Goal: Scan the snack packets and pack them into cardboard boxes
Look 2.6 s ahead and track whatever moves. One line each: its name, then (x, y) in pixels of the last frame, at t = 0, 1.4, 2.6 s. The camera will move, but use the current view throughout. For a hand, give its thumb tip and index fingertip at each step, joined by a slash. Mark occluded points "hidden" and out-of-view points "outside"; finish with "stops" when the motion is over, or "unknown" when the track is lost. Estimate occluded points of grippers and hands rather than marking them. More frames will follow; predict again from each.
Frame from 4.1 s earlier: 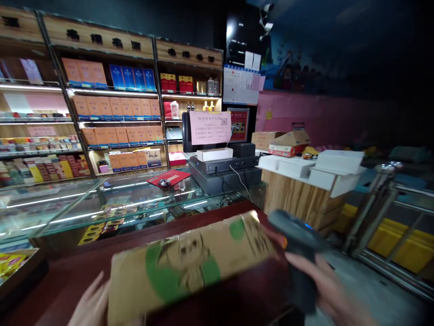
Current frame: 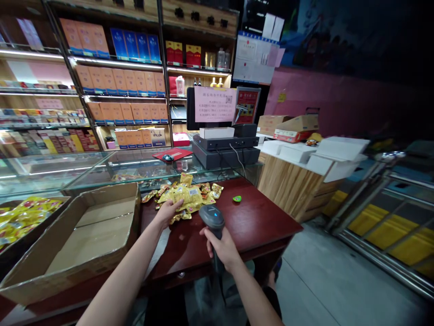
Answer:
black handheld barcode scanner: (214, 229) (205, 216) (220, 219)
yellow snack packet: (186, 197) (171, 188) (110, 240)
left hand: (185, 200)/(184, 203) (169, 194)/(166, 191) (156, 226)/(155, 214)
right hand: (203, 228)/(203, 233) (193, 215)/(196, 219) (209, 216)/(210, 223)

